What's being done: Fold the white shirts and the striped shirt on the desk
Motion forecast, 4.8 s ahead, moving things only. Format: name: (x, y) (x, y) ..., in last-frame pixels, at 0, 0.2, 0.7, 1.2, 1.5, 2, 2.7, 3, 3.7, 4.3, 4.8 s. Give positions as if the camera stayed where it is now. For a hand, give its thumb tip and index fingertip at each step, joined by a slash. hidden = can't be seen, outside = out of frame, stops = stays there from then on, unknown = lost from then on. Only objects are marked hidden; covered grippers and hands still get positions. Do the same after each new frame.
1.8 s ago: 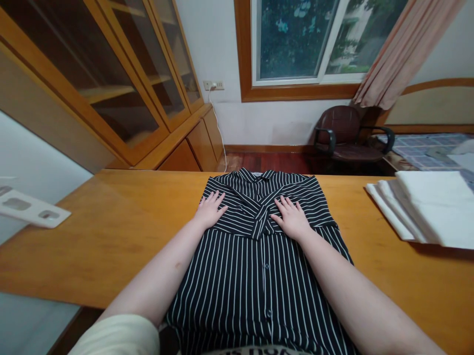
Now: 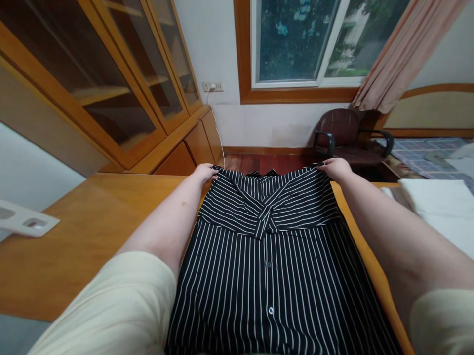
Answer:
black shirt with white stripes: (270, 256) (270, 252) (273, 280) (274, 285) (273, 283) stops
left hand: (221, 171)/(219, 170) (217, 167)/(216, 164) (198, 239)/(199, 238) (231, 227)/(232, 217) (247, 223)/(245, 214) (235, 281)/(240, 283) (204, 207)/(202, 216) (210, 209)/(209, 210) (205, 210)/(209, 209) (204, 208)/(204, 205) (202, 209)/(200, 206)
right hand: (314, 168)/(319, 167) (328, 161)/(328, 159) (354, 248)/(352, 244) (314, 236)/(310, 226) (290, 225)/(289, 213) (317, 289)/(307, 288) (337, 215)/(341, 226) (335, 217)/(340, 228) (339, 218)/(343, 228) (341, 218)/(346, 228) (338, 218)/(344, 223)

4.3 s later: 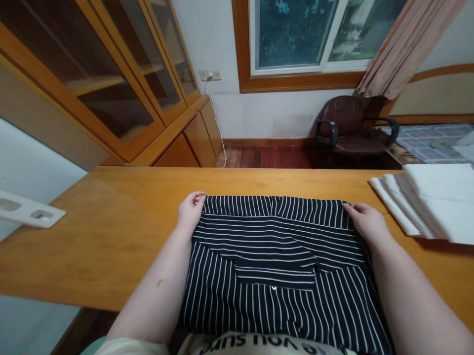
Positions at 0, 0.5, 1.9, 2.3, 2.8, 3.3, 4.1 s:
black shirt with white stripes: (277, 264) (277, 265) (272, 256) (270, 252) stops
right hand: (343, 205)/(347, 215) (340, 205)/(345, 210) (279, 214)/(281, 196) (276, 203)/(280, 188) (271, 189)/(277, 177) (303, 190)/(306, 179) (305, 191)/(306, 182)

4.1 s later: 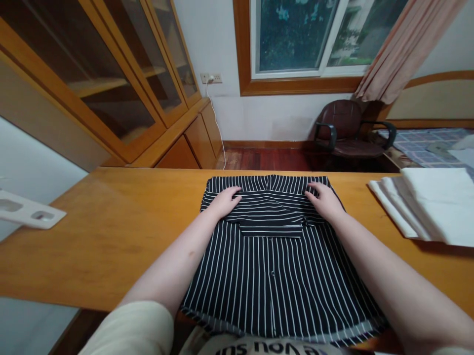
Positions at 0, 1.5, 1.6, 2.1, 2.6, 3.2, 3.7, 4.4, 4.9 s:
black shirt with white stripes: (273, 250) (272, 251) (272, 250) (272, 252) (272, 251) (275, 219) (275, 239) (277, 255) (276, 255)
left hand: (241, 197)/(241, 188) (254, 229)/(253, 209) (254, 228)/(252, 210) (219, 186)/(217, 179) (220, 179)/(216, 177) (211, 162)/(208, 159) (183, 239)/(186, 236) (183, 247)/(188, 247) (198, 234)/(194, 231)
right hand: (306, 193)/(306, 184) (286, 238)/(285, 217) (289, 236)/(288, 217) (321, 186)/(327, 179) (315, 179)/(318, 177) (344, 163)/(348, 165) (383, 253)/(378, 250) (379, 270)/(374, 269) (354, 249)/(354, 254)

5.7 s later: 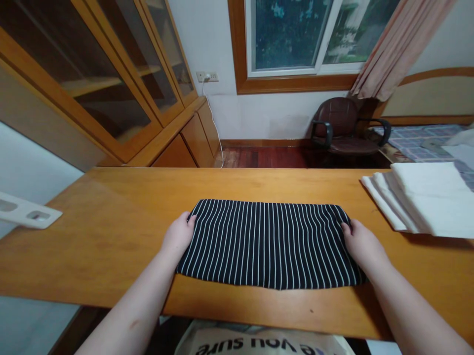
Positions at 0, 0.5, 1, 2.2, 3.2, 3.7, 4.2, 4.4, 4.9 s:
black shirt with white stripes: (270, 243) (270, 230) (272, 222) (272, 216) (270, 199) stops
left hand: (194, 215)/(193, 217) (202, 211)/(199, 216) (226, 198)/(222, 190) (225, 192)/(222, 183) (240, 204)/(235, 192) (263, 207)/(264, 195) (233, 201)/(231, 190) (220, 198)/(215, 188) (210, 201)/(203, 195)
right hand: (343, 223)/(344, 229) (338, 213)/(341, 218) (303, 206)/(305, 194) (316, 194)/(320, 185) (300, 200)/(305, 189) (267, 204)/(269, 193) (304, 197)/(310, 187) (307, 195)/(316, 187) (308, 196)/(316, 189)

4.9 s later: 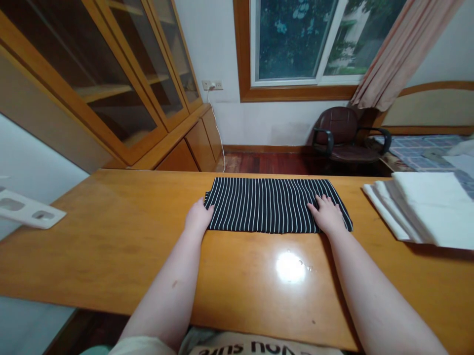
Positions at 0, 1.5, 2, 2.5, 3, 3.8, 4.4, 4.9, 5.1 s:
black shirt with white stripes: (273, 205) (292, 206) (297, 205) (271, 206) (270, 214) (266, 217) stops
left hand: (212, 205)/(205, 200) (252, 221)/(259, 216) (249, 229)/(264, 217) (273, 254)/(273, 253) (238, 233)/(241, 203) (244, 225)/(246, 224) (240, 213)/(240, 213) (238, 211)/(239, 208) (236, 209)/(238, 209)
right hand: (310, 203)/(317, 196) (274, 213)/(272, 209) (288, 207)/(290, 204) (276, 211)/(276, 212) (285, 214)/(289, 213) (276, 226)/(276, 221) (286, 222)/(288, 225) (279, 220)/(282, 223) (282, 218)/(283, 223)

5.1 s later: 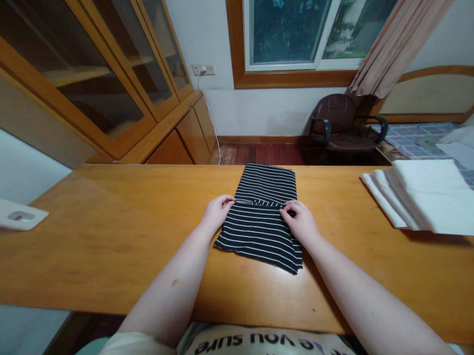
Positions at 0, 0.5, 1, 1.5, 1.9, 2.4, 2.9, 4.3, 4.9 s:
left hand: (233, 202)/(236, 202) (267, 245)/(273, 225) (222, 213)/(215, 204) (220, 227)/(218, 219) (276, 242)/(279, 223) (256, 220)/(254, 202) (237, 206)/(235, 208) (262, 224)/(266, 208) (255, 218)/(255, 201)
right hand: (280, 210)/(282, 214) (280, 211)/(283, 215) (280, 210)/(282, 216) (282, 208)/(282, 213) (277, 218)/(272, 204) (271, 224)/(268, 208) (280, 215)/(286, 216) (283, 208)/(283, 210) (267, 228)/(266, 207)

